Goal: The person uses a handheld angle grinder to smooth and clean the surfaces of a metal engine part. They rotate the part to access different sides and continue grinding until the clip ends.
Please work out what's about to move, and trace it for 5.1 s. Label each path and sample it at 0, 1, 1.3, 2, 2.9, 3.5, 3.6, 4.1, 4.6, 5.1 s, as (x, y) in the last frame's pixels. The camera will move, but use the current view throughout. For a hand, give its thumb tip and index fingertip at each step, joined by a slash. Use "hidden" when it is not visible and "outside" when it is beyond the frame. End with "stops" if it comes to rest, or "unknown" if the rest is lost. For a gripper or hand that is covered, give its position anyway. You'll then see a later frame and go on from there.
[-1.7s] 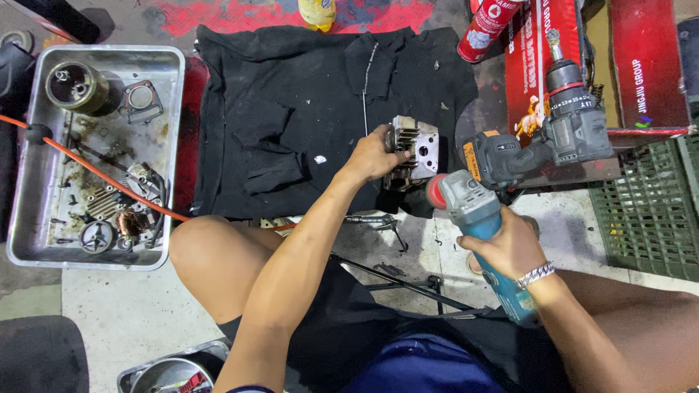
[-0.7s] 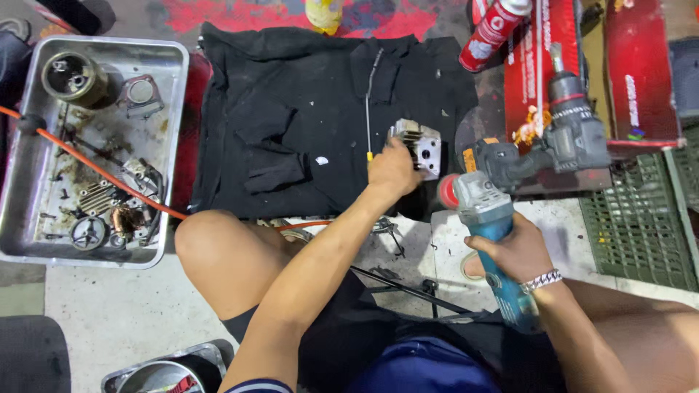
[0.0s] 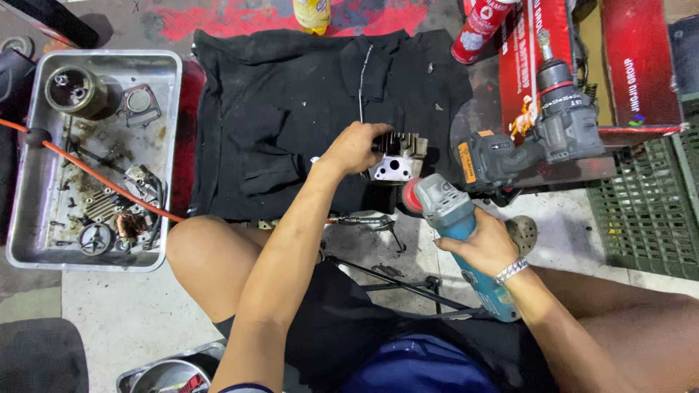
blue angle grinder: (463, 235) (466, 217) (452, 226) (436, 230) (453, 222) (482, 240) (482, 239) (471, 239) (464, 228) (462, 225)
left hand: (376, 157)/(391, 129) (379, 156)/(392, 130) (388, 154)/(393, 130) (387, 154)/(395, 132) (388, 155)/(395, 131) (374, 131)/(366, 130) (363, 135)/(362, 148) (369, 146)/(362, 152) stops
right hand: (441, 243)/(462, 218) (444, 221)/(465, 196) (431, 234)/(447, 206) (416, 242)/(434, 213) (433, 230)/(453, 207) (459, 244)/(481, 226) (458, 246)/(480, 228) (448, 243)/(471, 221) (441, 232)/(461, 213) (439, 227)/(459, 207)

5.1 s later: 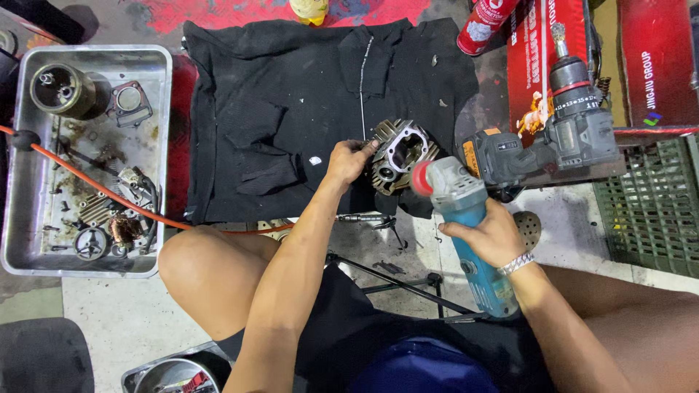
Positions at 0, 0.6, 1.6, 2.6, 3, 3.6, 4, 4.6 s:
blue angle grinder: (469, 226) (464, 235) (444, 215) (471, 228) (485, 233) (470, 236) (474, 243) (585, 257)
metal engine cylinder head: (404, 155) (402, 156) (401, 151) (400, 155) (385, 168) stops
yellow-handled screwdriver: (364, 126) (364, 126) (364, 126) (364, 126) (354, 131) (343, 144) stops
left hand: (376, 143)/(368, 147) (377, 144)/(367, 148) (377, 145)/(367, 148) (377, 146)/(359, 160) (365, 143)/(350, 151) (454, 332)/(432, 303) (451, 336)/(434, 307) (526, 336)/(512, 274)
right hand: (444, 228)/(465, 206) (442, 242)/(460, 218) (422, 225)/(445, 197) (446, 236)/(465, 208) (466, 235)/(483, 217) (459, 230)/(463, 221) (467, 239)/(469, 229) (585, 284)/(577, 246)

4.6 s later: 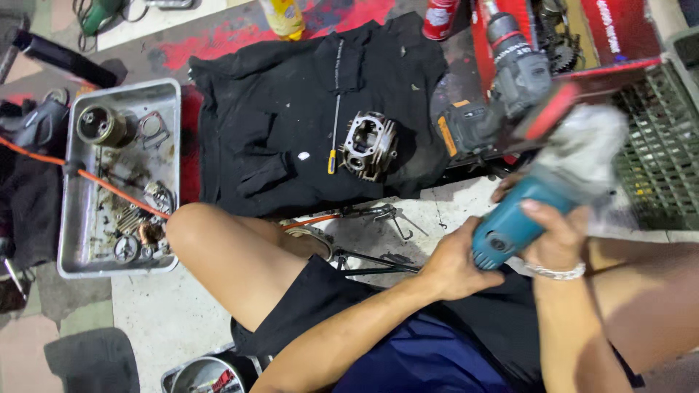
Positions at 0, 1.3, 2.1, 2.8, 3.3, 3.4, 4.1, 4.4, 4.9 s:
blue angle grinder: (543, 191) (605, 309) (639, 331) (639, 331) (639, 331) (639, 331) (639, 331) (639, 331) hidden
left hand: (501, 279)/(486, 224) (513, 255)/(513, 246) (383, 158)/(339, 122) (349, 159)/(351, 146) (347, 155)/(360, 154) (357, 153)/(373, 153) (385, 194)/(396, 197) (429, 244)/(430, 243) (452, 259)/(451, 246)
right hand: (529, 208)/(525, 177) (580, 305)/(562, 296) (608, 189)/(612, 178) (380, 178)/(390, 140) (391, 158)/(410, 139) (391, 163)/(411, 147) outside (612, 295)/(606, 293) (604, 247)/(612, 244)

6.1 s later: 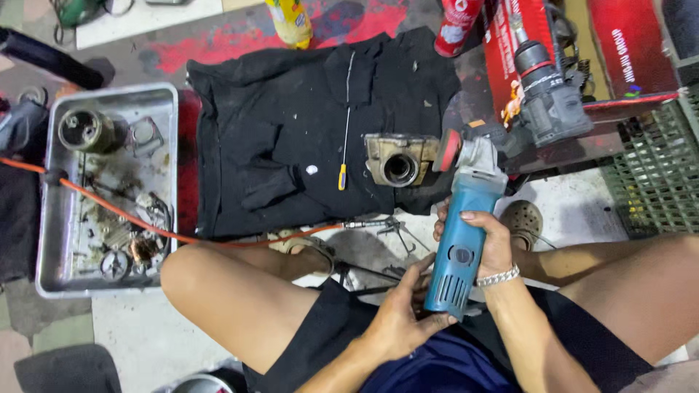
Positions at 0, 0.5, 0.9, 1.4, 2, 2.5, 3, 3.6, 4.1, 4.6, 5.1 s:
blue angle grinder: (467, 221) (427, 219) (427, 220) (448, 221) (452, 224) (453, 215) (456, 213) (420, 220) (407, 213) (435, 217) (462, 207)
left hand: (455, 329)/(435, 258) (417, 222)/(414, 212) (416, 215)/(416, 209) (435, 212)/(427, 201) (441, 217)/(420, 202) (444, 212)/(417, 198) (438, 214)/(417, 196) (396, 217)/(412, 219) (390, 212)/(403, 216) (426, 213)/(427, 219) (455, 206)/(445, 198)
right hand: (467, 217)/(448, 204) (405, 224)/(429, 204) (404, 220)/(427, 203) (422, 220)/(444, 204) (429, 220)/(441, 204) (431, 205)/(432, 198) (428, 210)/(440, 197) (398, 222)/(419, 199) (392, 217)/(420, 196) (423, 218)/(448, 200) (435, 212)/(469, 188)

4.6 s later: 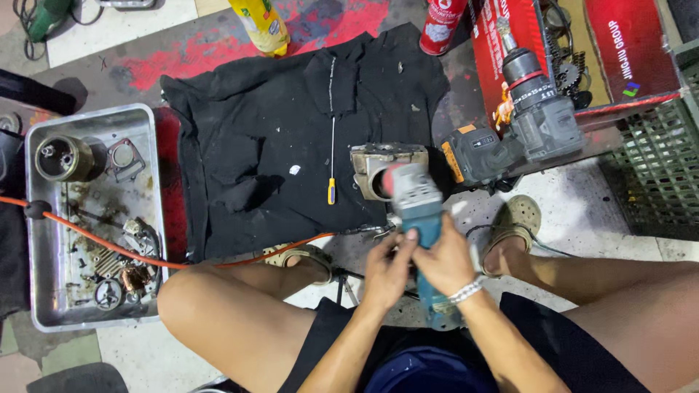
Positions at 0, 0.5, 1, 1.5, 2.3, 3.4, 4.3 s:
blue angle grinder: (423, 233) (442, 222) (448, 223) (449, 221) (438, 221) (433, 212) (396, 206)
left hand: (412, 238)/(414, 240) (441, 228)/(431, 217) (447, 232)/(435, 218) (452, 228)/(431, 217) (439, 223)/(412, 214) (433, 217)/(411, 205) (389, 212)/(382, 199)
right hand: (409, 241)/(434, 219) (422, 233)/(455, 206) (427, 235)/(456, 209) (430, 233)/(454, 210) (422, 233)/(440, 208) (413, 221)/(437, 198) (385, 214)/(403, 186)

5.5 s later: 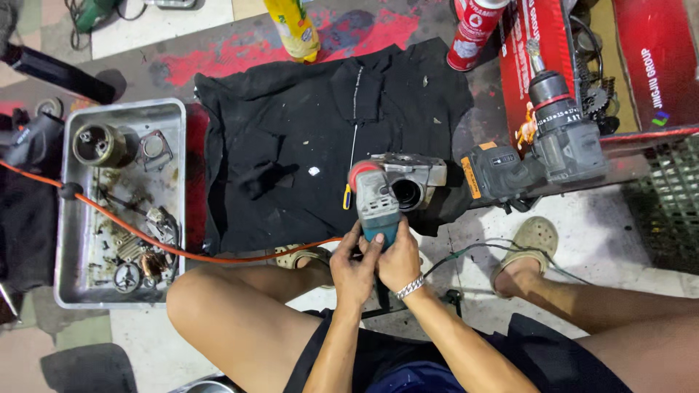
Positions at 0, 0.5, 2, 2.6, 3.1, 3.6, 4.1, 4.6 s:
blue angle grinder: (380, 224) (374, 219) (384, 255) (364, 240) (372, 240) (382, 229) (383, 227) (429, 240)
left hand: (380, 239)/(362, 220) (374, 234)/(357, 216) (390, 274)/(380, 261) (370, 257)/(367, 247) (375, 257)/(366, 242) (383, 247)/(370, 229) (384, 247)/(372, 231) (429, 255)/(418, 239)
right hand: (359, 238)/(389, 219) (355, 235)/(386, 209) (375, 275)/(403, 242) (369, 258)/(387, 224) (368, 256)/(392, 224) (371, 246)/(403, 213) (383, 245)/(403, 214) (415, 254)/(443, 232)

